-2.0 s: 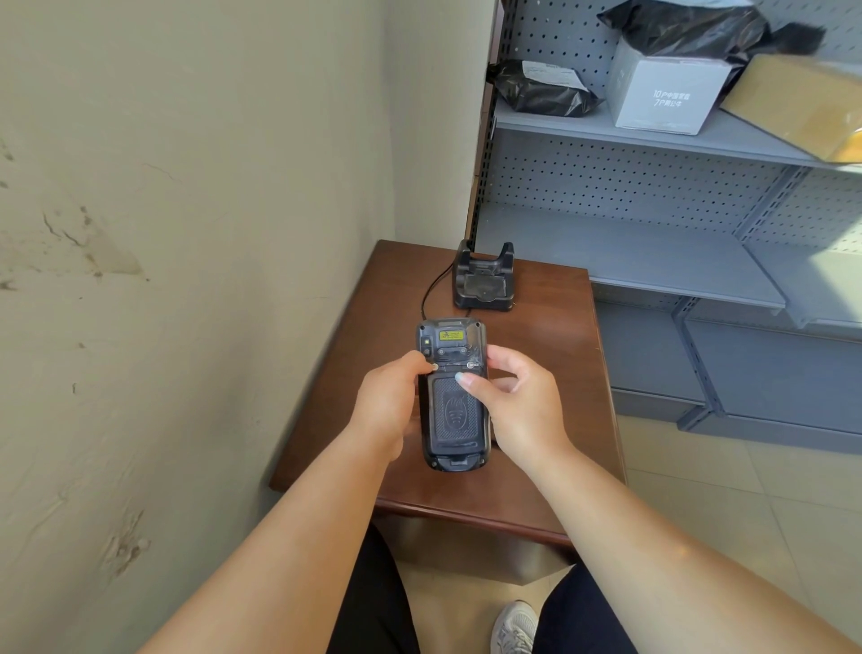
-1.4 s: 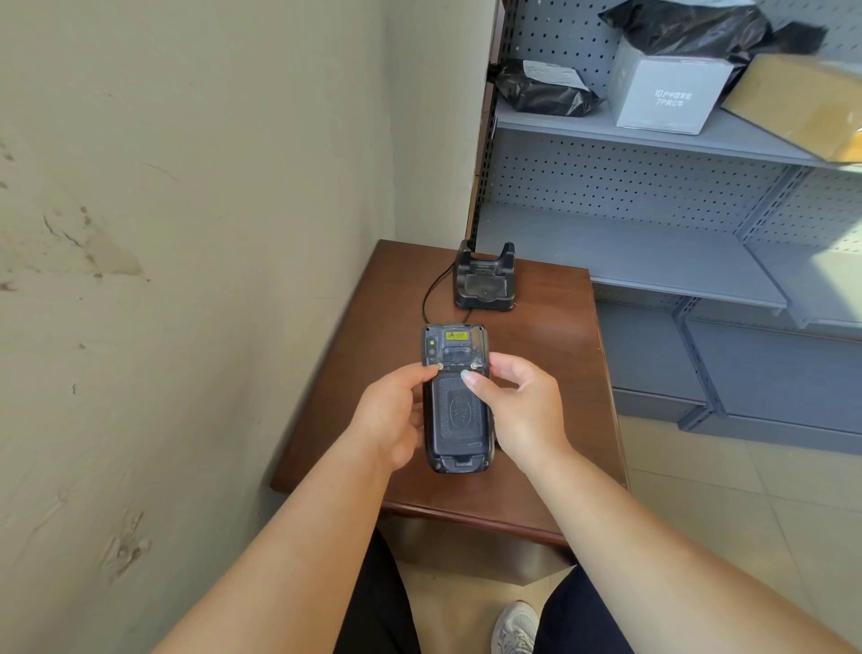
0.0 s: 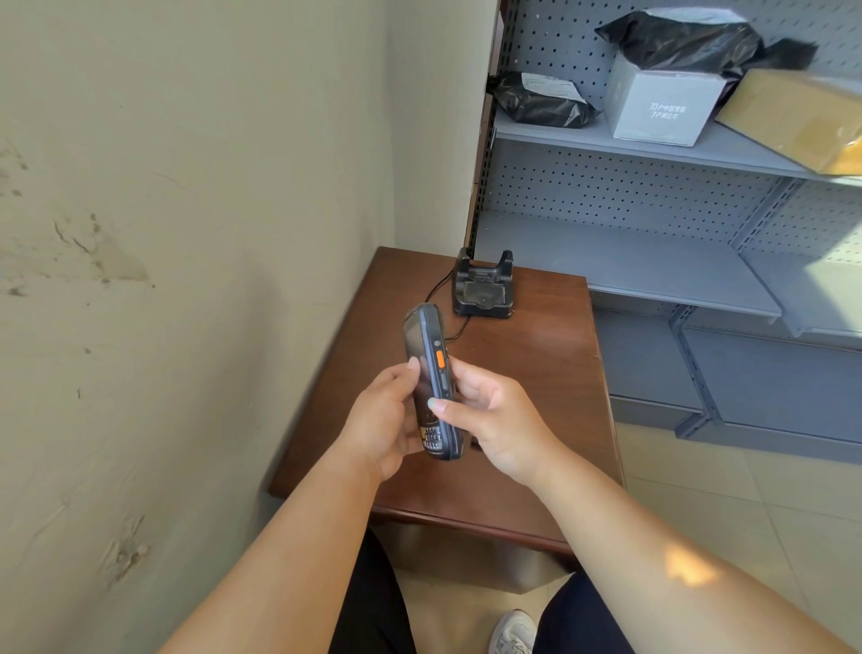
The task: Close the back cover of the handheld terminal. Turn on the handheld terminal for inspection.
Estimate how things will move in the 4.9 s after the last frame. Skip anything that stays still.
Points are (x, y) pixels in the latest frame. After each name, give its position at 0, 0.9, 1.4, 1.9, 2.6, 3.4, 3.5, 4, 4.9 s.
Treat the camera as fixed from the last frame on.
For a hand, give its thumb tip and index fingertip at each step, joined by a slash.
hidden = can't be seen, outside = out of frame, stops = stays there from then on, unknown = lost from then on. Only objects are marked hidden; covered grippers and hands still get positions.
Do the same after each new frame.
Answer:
black handheld terminal: (432, 382) (434, 380) (436, 381) (435, 383) (439, 383) (440, 386) (439, 386) (436, 398) (411, 418)
left hand: (418, 362)/(440, 371) (403, 370)/(415, 336) (403, 369)/(415, 337) (403, 372)/(413, 339) (406, 373)/(416, 340) (408, 374)/(416, 341) (407, 373)/(415, 340) (407, 386)/(415, 354) (390, 400)/(395, 395)
right hand: (435, 410)/(426, 361) (459, 401)/(467, 347) (462, 399)/(468, 346) (460, 402)/(467, 349) (463, 403)/(468, 351) (463, 405)/(469, 355) (462, 405)/(468, 354) (459, 418)/(465, 368) (433, 419)/(440, 408)

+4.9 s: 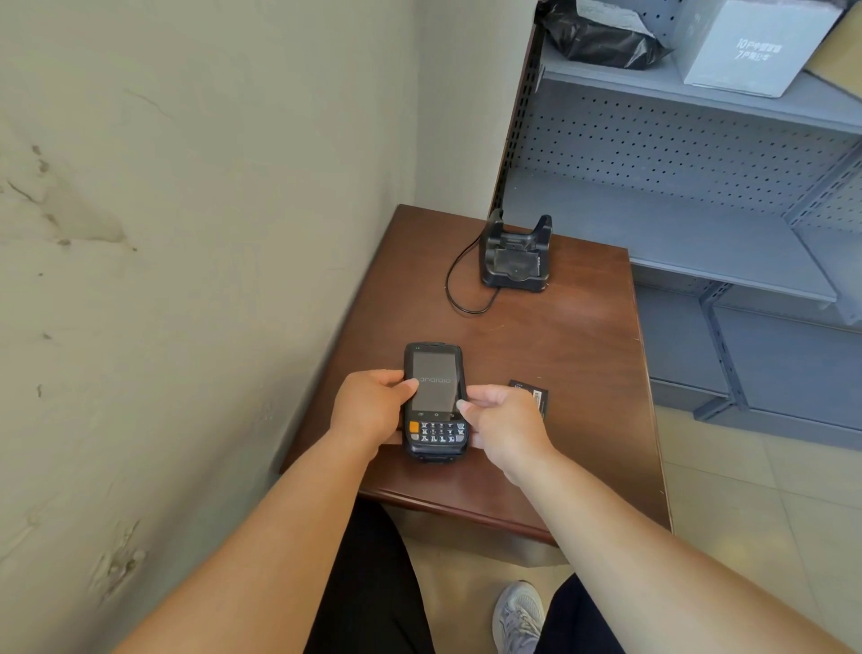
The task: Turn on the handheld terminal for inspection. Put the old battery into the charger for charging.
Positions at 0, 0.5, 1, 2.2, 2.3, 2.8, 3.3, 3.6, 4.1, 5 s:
black handheld terminal: (435, 401) (421, 380) (412, 364) (404, 366) stops
black battery with barcode label: (529, 403) (529, 403) (529, 403) (529, 403) (530, 404) (530, 393) (530, 378) (517, 337) (509, 269) (524, 247)
left hand: (412, 380)/(418, 375) (399, 370)/(393, 365) (384, 352)/(376, 347) (551, 415)/(493, 383) (560, 423)/(498, 388) (539, 414)/(515, 374) (538, 401)/(521, 355) (519, 357)/(512, 307) (506, 291)/(499, 251) (519, 270)/(517, 235)
right hand: (459, 404)/(465, 390) (442, 393)/(451, 378) (423, 375)/(435, 361) (567, 396)/(569, 389) (570, 398)/(572, 391) (577, 393)/(577, 386) (572, 383)/(569, 374) (573, 362)/(567, 358) (561, 295)/(564, 281) (526, 287)/(545, 258)

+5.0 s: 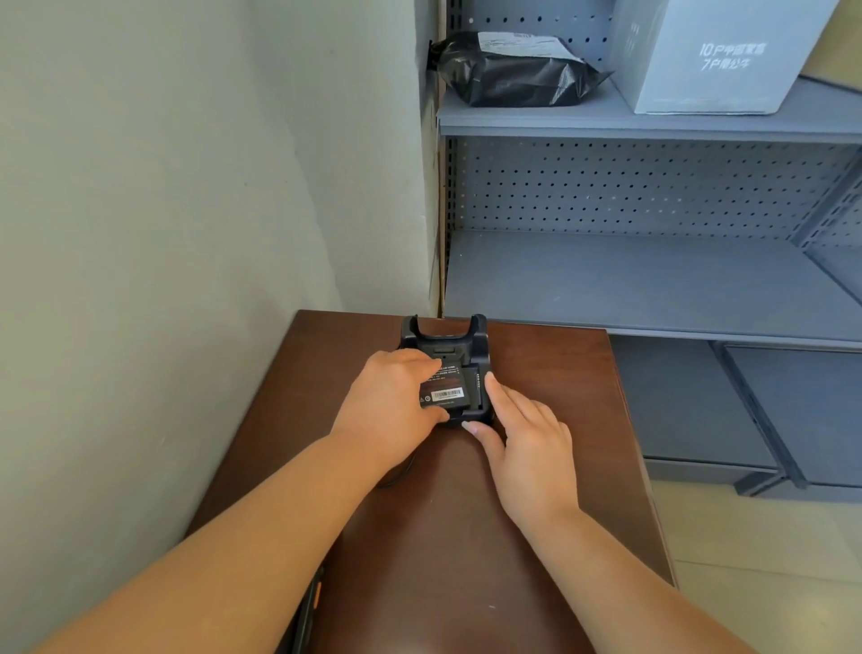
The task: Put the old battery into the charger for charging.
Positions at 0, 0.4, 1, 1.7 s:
black battery with barcode label: (442, 384) (449, 384) (460, 385) (460, 385)

